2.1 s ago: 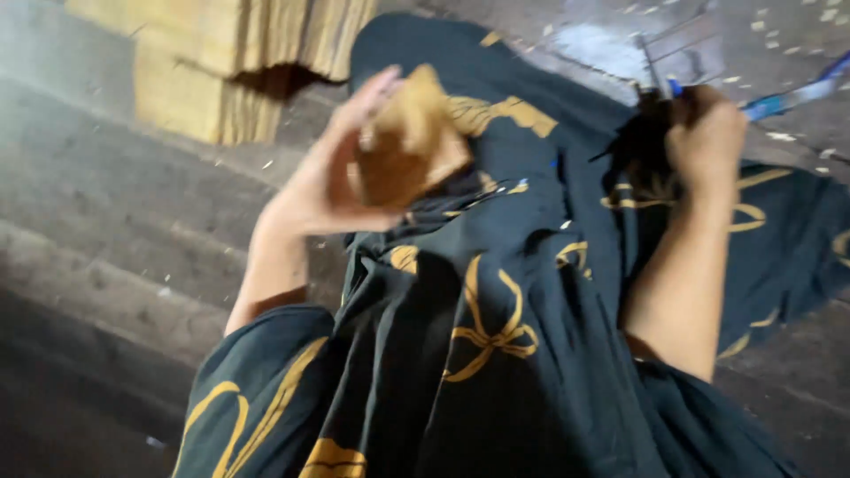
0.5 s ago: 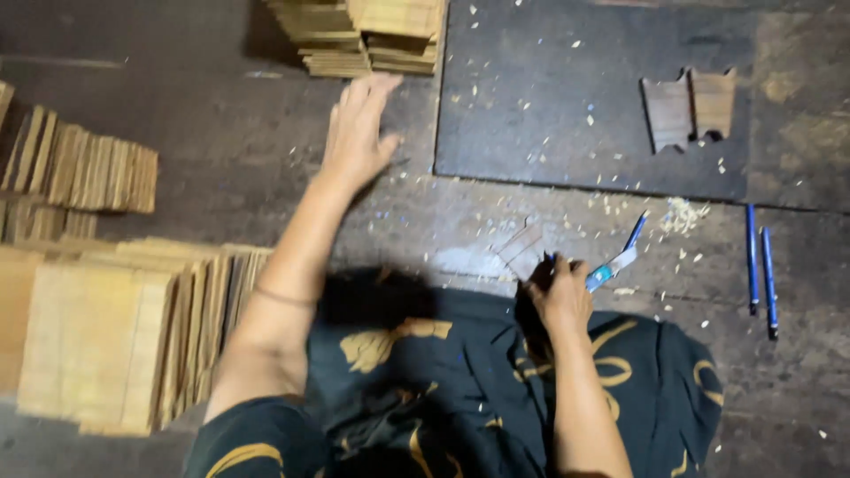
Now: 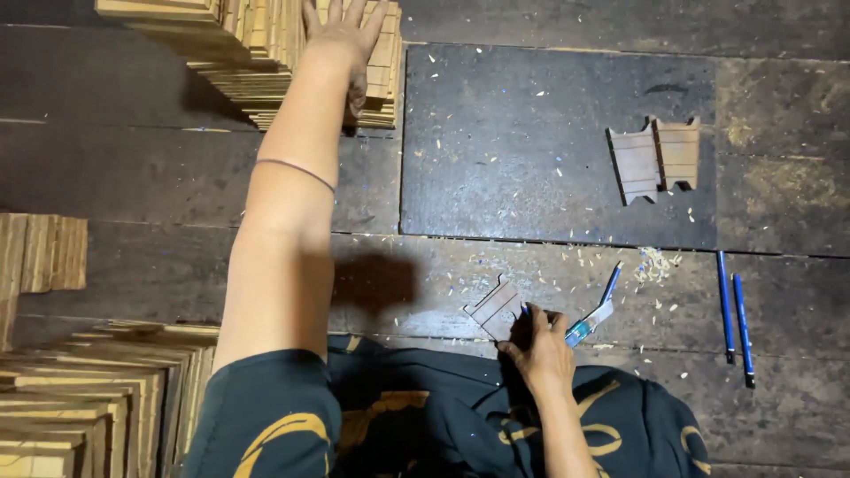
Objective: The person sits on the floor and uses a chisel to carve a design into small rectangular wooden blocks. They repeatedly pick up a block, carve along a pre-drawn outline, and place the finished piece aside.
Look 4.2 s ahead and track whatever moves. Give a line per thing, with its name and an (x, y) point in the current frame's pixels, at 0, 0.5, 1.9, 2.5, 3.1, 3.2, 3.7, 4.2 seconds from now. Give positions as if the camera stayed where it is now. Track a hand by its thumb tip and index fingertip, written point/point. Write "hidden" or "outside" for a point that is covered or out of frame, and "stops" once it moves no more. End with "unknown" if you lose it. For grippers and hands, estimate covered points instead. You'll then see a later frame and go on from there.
light wooden block: (373, 56) (431, 230) (443, 288) (441, 283) (443, 283) stops
dark wooden template with cutout: (498, 309) (500, 312) (484, 311) (451, 286) (450, 281) stops
short blue pencil: (526, 311) (524, 314) (503, 326) (476, 315) (472, 304) (471, 302) (470, 299) (479, 292)
left hand: (355, 109)/outside (425, 275)/(451, 181) (436, 325)/(424, 275) (431, 318)/(423, 270) (435, 327)/(428, 272) (437, 327)/(428, 271) (439, 317)/(427, 266) (445, 316)/(437, 270)
right hand: (503, 344)/(531, 305) (498, 350)/(531, 309) (469, 348)/(513, 326) (450, 334)/(481, 312) (457, 319)/(473, 304) (455, 317)/(473, 302) (460, 311)/(471, 295) (481, 307)/(483, 289)

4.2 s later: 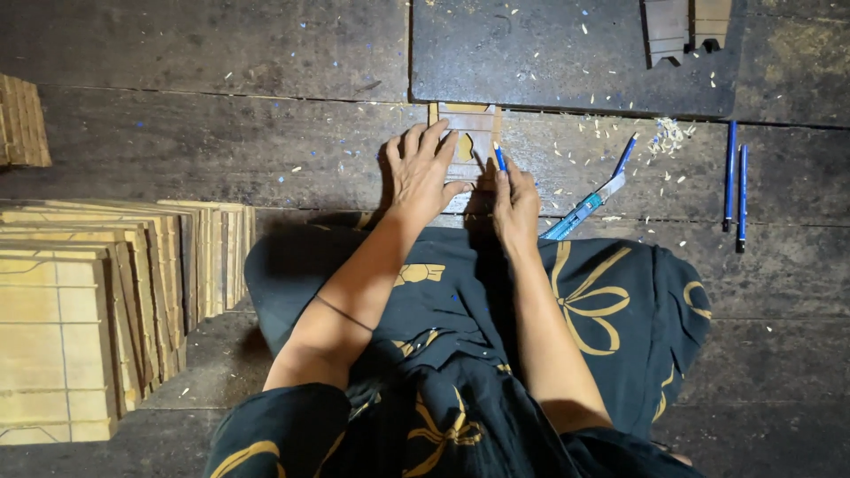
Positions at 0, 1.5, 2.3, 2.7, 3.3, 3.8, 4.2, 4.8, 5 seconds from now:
short blue pencil: (499, 159) (502, 117) (470, 205) hidden hidden hidden (425, 194) (487, 125) (464, 109)
left hand: (463, 187)/(455, 137) (464, 180)/(453, 131) (450, 148)/(449, 132) (455, 133)/(464, 34) (444, 120)/(466, 8) (456, 129)/(462, 11) (456, 126)/(462, 13) (460, 175)/(457, 133) (458, 176)/(458, 133)
right hand: (501, 175)/(502, 157) (512, 133)/(503, 127) (484, 236)/(482, 210) (443, 188)/(439, 154) (427, 147)/(429, 143) (449, 237)/(449, 219) (441, 228)/(436, 197) (497, 135)/(492, 127) (475, 119)/(470, 111)

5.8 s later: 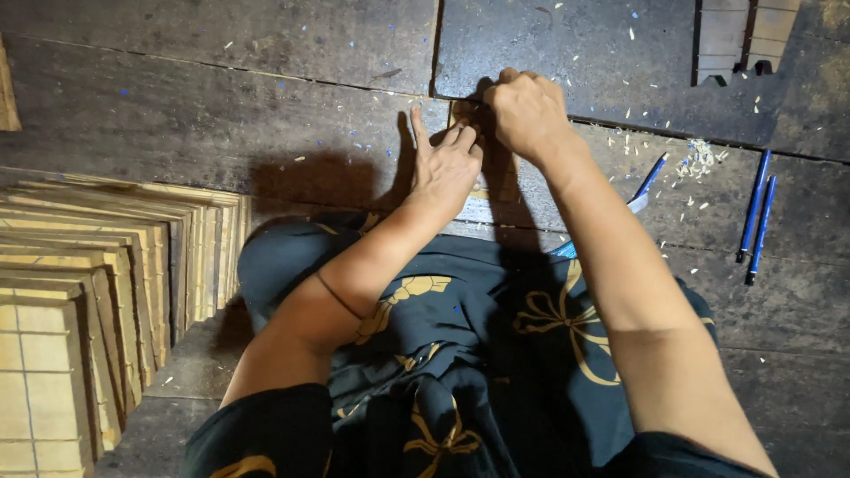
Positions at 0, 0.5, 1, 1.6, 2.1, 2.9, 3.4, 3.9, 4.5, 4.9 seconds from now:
short blue pencil: hidden hidden (505, 164) (491, 147) hidden hidden (496, 150) hidden hidden hidden
left hand: (458, 173)/(471, 161) (456, 185)/(471, 166) (476, 183)/(480, 146) (467, 177)/(477, 146) (470, 178)/(477, 140) (476, 183)/(477, 141) (472, 178)/(480, 147) (456, 163)/(480, 146) (469, 159)/(482, 149) (462, 160)/(479, 135)
right hand: (507, 104)/(503, 110) (511, 119)/(528, 116) (513, 180)/(514, 173) (492, 169)/(496, 157) (494, 169)/(498, 176) (503, 175)/(499, 167) (496, 175)/(498, 156) (478, 158)/(483, 149) (461, 170)/(461, 165) (467, 160)/(462, 152)

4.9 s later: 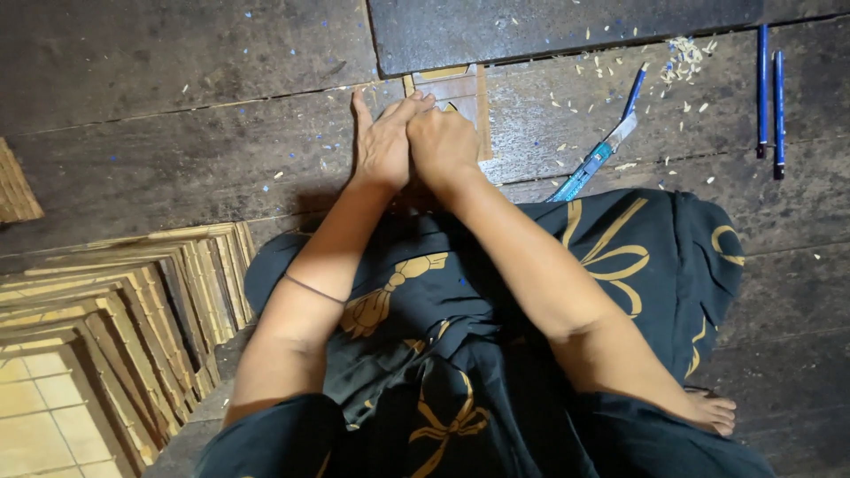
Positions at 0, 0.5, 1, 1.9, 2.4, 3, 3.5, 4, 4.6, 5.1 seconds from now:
dark wooden template with cutout: (453, 108) (450, 122) (446, 116) (443, 115) (444, 116) (445, 116) (447, 116) (453, 110) (442, 116) (530, 119)
short blue pencil: hidden hidden (451, 126) (437, 164) (441, 170) (460, 163) hidden hidden (472, 105) (558, 115)
left hand: (421, 128)/(432, 99) (435, 150)/(430, 123) (433, 150)/(433, 109) (428, 149)/(431, 110) (427, 148)/(432, 107) (432, 149)/(432, 109) (431, 95)/(452, 24) (428, 94)/outside (426, 87)/(412, 0) (416, 142)/(391, 114)
right hand: (429, 128)/(425, 121) (454, 109)/(457, 100) (457, 119)/(457, 111) (447, 180)/(443, 170) (446, 183)/(450, 193) (467, 177)/(471, 180) (439, 188)/(435, 153) (415, 123)/(414, 99) (430, 150)/(457, 110) (501, 156)/(536, 118)

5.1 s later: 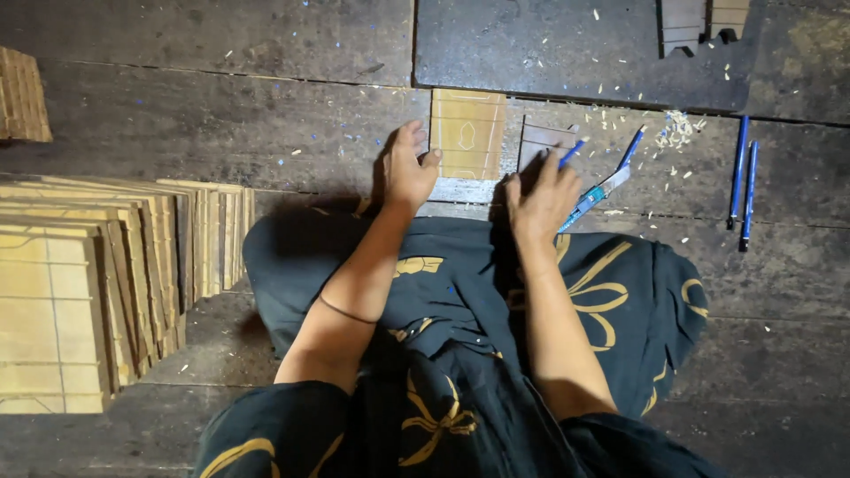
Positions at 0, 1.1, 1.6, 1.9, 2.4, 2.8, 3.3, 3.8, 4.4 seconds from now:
light wooden block: (466, 134) (331, 368) (7, 418) (7, 418) (30, 390) (37, 387) (45, 384) (8, 410) hidden
dark wooden template with cutout: (545, 153) (525, 196) (518, 204) (515, 205) (521, 201) (519, 203) (523, 197) (533, 186) (551, 169)
short blue pencil: (570, 154) (547, 209) (515, 217) (510, 223) (501, 223) (510, 222) (506, 217) (503, 213) (540, 187)
left hand: (437, 152)/(420, 123) (281, 363)/(287, 328) (10, 414)/outside (112, 363)/outside (110, 365)/outside unknown
right hand: (512, 181)/(550, 152) (531, 242)/(528, 222) (515, 253)/(500, 234) (510, 257)/(496, 239) (502, 254)/(490, 236) (515, 254)/(496, 235) (510, 250)/(497, 230) (505, 248)/(495, 226) (523, 213)/(520, 196)

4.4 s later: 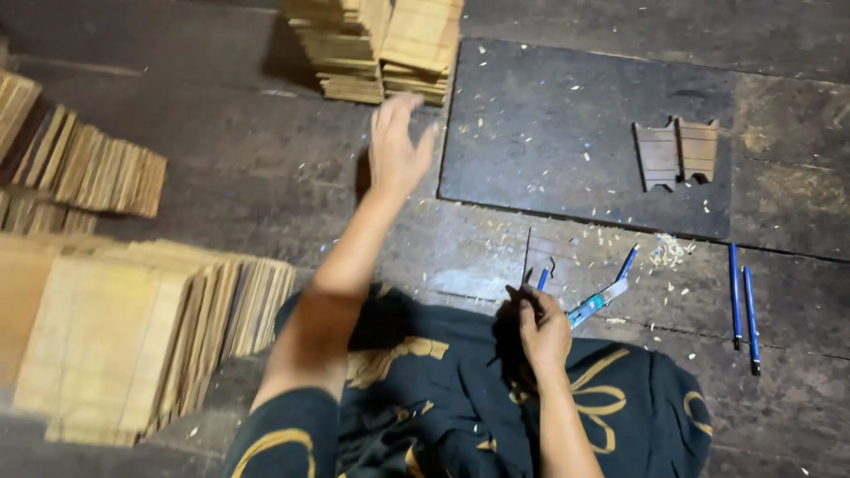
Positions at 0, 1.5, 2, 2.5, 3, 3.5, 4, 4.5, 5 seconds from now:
light wooden block: (421, 32) (464, 251) (475, 238) stops
dark wooden template with cutout: (551, 266) (549, 266) (549, 260) (475, 240) stops
short blue pencil: (542, 280) (582, 284) (571, 289) (513, 256) (510, 256) (506, 249) (511, 249) (508, 215) (508, 214)
left hand: (434, 129)/(420, 100) (458, 296)/(447, 233) (472, 282)/(461, 223) (448, 248)/(447, 221) (454, 257)/(449, 220) (457, 256)/(452, 214) (469, 270)/(469, 225) stops
right hand: (526, 302)/(524, 287) (515, 297)/(566, 279) (525, 286)/(558, 278) (461, 275)/(496, 255) (478, 274)/(490, 258) (478, 267)/(486, 252) (513, 260)/(515, 249) (513, 231)/(511, 221) (507, 307)/(503, 304)

